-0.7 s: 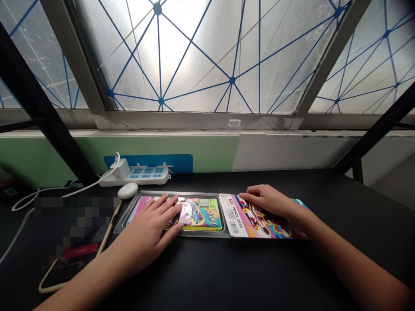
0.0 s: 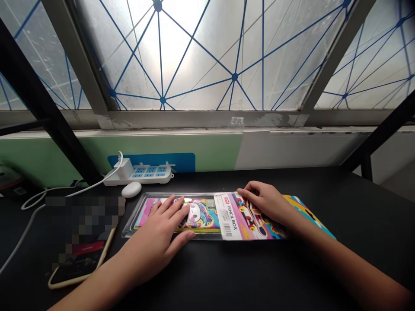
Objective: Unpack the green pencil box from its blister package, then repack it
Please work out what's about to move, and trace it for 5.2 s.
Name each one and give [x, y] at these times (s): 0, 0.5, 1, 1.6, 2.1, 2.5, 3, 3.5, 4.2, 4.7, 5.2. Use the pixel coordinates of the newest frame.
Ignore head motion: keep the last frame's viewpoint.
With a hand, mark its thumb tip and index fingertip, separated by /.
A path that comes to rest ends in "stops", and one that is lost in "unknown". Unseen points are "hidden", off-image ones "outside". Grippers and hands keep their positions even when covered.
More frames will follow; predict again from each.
green pencil box with cartoon lid: [188, 215] [204, 217] [164, 222] [184, 206] [199, 195] [194, 208] [191, 212] [198, 217] [193, 221] hidden hidden
colorful printed backing card: [269, 217] [265, 218] [227, 218] [212, 219] [198, 212] [196, 227] [196, 231] [200, 214] [190, 211] [190, 210] [194, 211]
clear plastic blister tray: [185, 216] [204, 219] [163, 224] [184, 206] [199, 194] [195, 210] [192, 214] [199, 217] [193, 220] hidden hidden
left hand: [191, 231]/[191, 207] [173, 201]/[177, 191] [155, 193]/[166, 186] [179, 218]/[179, 197] [173, 207]/[170, 198] [185, 231]/[183, 220] [181, 233]/[179, 198] [183, 235]/[189, 198] [172, 221]/[186, 209] [180, 234]/[184, 209] [186, 237]/[183, 202]
right hand: [237, 189]/[246, 198] [243, 207]/[244, 202] [201, 213]/[204, 199] [225, 205]/[224, 194] [228, 206]/[240, 202] [230, 224]/[226, 224] [220, 232]/[227, 228] [226, 233]/[221, 185] [223, 217]/[216, 210] [216, 227]/[206, 215] [220, 250]/[204, 218]

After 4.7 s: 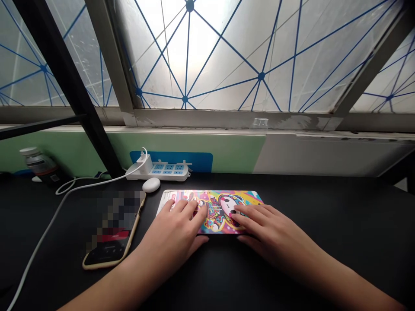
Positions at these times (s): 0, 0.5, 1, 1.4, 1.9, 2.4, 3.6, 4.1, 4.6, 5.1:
green pencil box with cartoon lid: hidden hidden hidden hidden [200, 208] [211, 214] [207, 196] stops
colorful printed backing card: [213, 212] [217, 212] [228, 216] [245, 214] [266, 217] [276, 214] [276, 230] [221, 242] stops
clear plastic blister tray: hidden hidden hidden hidden [187, 203] [211, 213] [212, 198] [215, 197] [217, 200] [211, 198]
left hand: [202, 235]/[207, 210] [208, 239]/[204, 203] [209, 240]/[213, 206] [200, 233]/[207, 203] [205, 236]/[216, 209] [209, 238]/[206, 210] [195, 208]/[197, 196] [194, 211]/[201, 202] [195, 213]/[198, 210] [200, 221]/[199, 201]
right hand: [241, 232]/[230, 219] [246, 257]/[228, 221] [248, 244]/[236, 216] [260, 239]/[243, 212] [232, 255]/[219, 212] [255, 244]/[237, 214] [271, 256]/[233, 235] [191, 289]/[174, 259] [193, 281]/[180, 262] [223, 210]/[219, 211]

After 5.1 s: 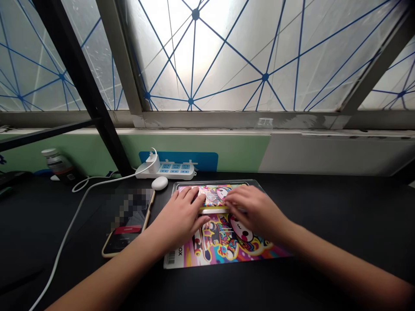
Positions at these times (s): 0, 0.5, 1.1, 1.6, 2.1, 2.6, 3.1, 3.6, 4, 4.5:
green pencil box with cartoon lid: [214, 196] [215, 196] [214, 194] [235, 207] [245, 247] [256, 249] [262, 255] [250, 243] [246, 245] [238, 239]
left hand: [207, 217]/[206, 198] [211, 221]/[207, 197] [203, 203]/[199, 180] [207, 213]/[221, 203] [208, 269]/[221, 243] [206, 267]/[204, 207] [209, 260]/[200, 204] [210, 244]/[206, 224] [208, 272]/[203, 216] [200, 265]/[198, 205]
right hand: [229, 207]/[226, 208] [236, 201]/[233, 187] [239, 203]/[240, 186] [278, 217]/[273, 199] [300, 274]/[284, 253] [303, 227]/[287, 220] [333, 254]/[304, 238] [299, 236]/[297, 244] [284, 234]/[285, 231] [233, 217]/[233, 220]

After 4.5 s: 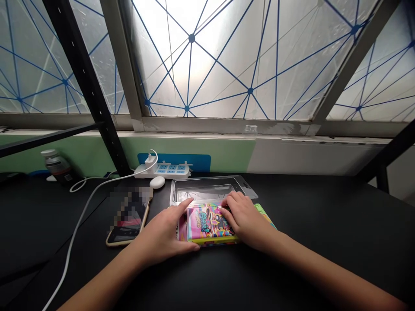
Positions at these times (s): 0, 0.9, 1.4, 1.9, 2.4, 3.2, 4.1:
green pencil box with cartoon lid: [226, 225] [227, 225] [231, 227] [228, 224] [218, 175] [211, 189] [203, 188]
colorful printed backing card: [183, 226] [183, 226] [183, 226] [183, 226] [183, 226] [183, 226] [231, 227]
left hand: [194, 246]/[192, 198] [190, 224]/[192, 206] [192, 229]/[191, 204] [194, 243]/[188, 195] [195, 175]/[183, 160] [203, 195]/[201, 181] [202, 196]/[196, 183]
right hand: [222, 208]/[222, 211] [262, 251]/[257, 252] [275, 239]/[262, 207] [271, 237]/[262, 212] [252, 189]/[247, 176] [239, 212]/[232, 193] [233, 216]/[230, 207]

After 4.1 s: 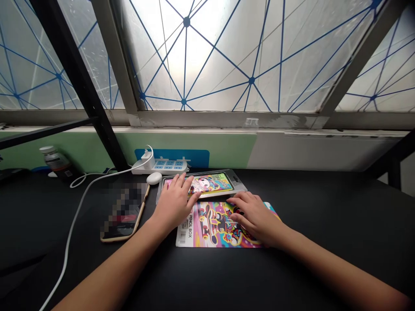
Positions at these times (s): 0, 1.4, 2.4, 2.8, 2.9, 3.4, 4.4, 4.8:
green pencil box with cartoon lid: [200, 184] [204, 206] [203, 205] [202, 204] [204, 203] [215, 212] hidden hidden
colorful printed backing card: [227, 225] [287, 222] [298, 212] [294, 211] [292, 214] [277, 220] [225, 213] [221, 212]
clear plastic blister tray: [202, 186] [206, 208] [205, 207] [204, 206] [205, 205] [214, 213] hidden hidden
left hand: [198, 192]/[193, 178] [206, 206]/[205, 196] [206, 210]/[204, 197] [205, 208]/[203, 195] [206, 208]/[204, 196] [211, 200]/[212, 192] [159, 169]/[182, 169] [191, 182]/[194, 177]
right hand: [230, 213]/[228, 204] [251, 197]/[254, 203] [259, 189]/[265, 195] [257, 188]/[264, 194] [254, 188]/[261, 195] [247, 199]/[250, 201] [197, 200]/[201, 194] [231, 202]/[230, 192]

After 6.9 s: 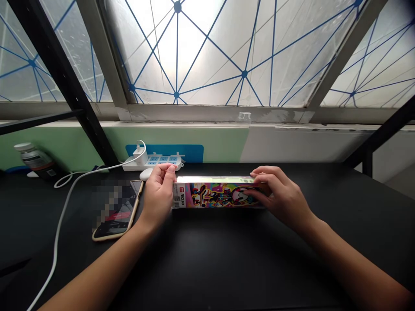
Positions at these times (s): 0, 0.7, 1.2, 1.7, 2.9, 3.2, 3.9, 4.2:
green pencil box with cartoon lid: [217, 180] [212, 199] [211, 202] [219, 199] [213, 205] hidden hidden hidden
colorful printed backing card: [219, 195] [215, 216] [214, 220] [221, 202] [215, 193] [212, 196] [210, 198] [222, 198]
clear plastic blister tray: [217, 180] [214, 202] [212, 205] [220, 201] [213, 206] [201, 202] [174, 192] [164, 188]
left hand: [175, 167]/[177, 169] [202, 197]/[202, 186] [205, 215]/[202, 187] [205, 213]/[210, 184] [199, 213]/[198, 193] [203, 213]/[199, 196] [211, 216]/[200, 184] [212, 216]/[198, 181]
right hand: [249, 189]/[254, 185] [238, 212]/[228, 202] [233, 225]/[222, 203] [237, 198]/[236, 178] [236, 204]/[232, 196] [232, 211]/[225, 196] [221, 234]/[209, 197] [244, 222]/[229, 197]

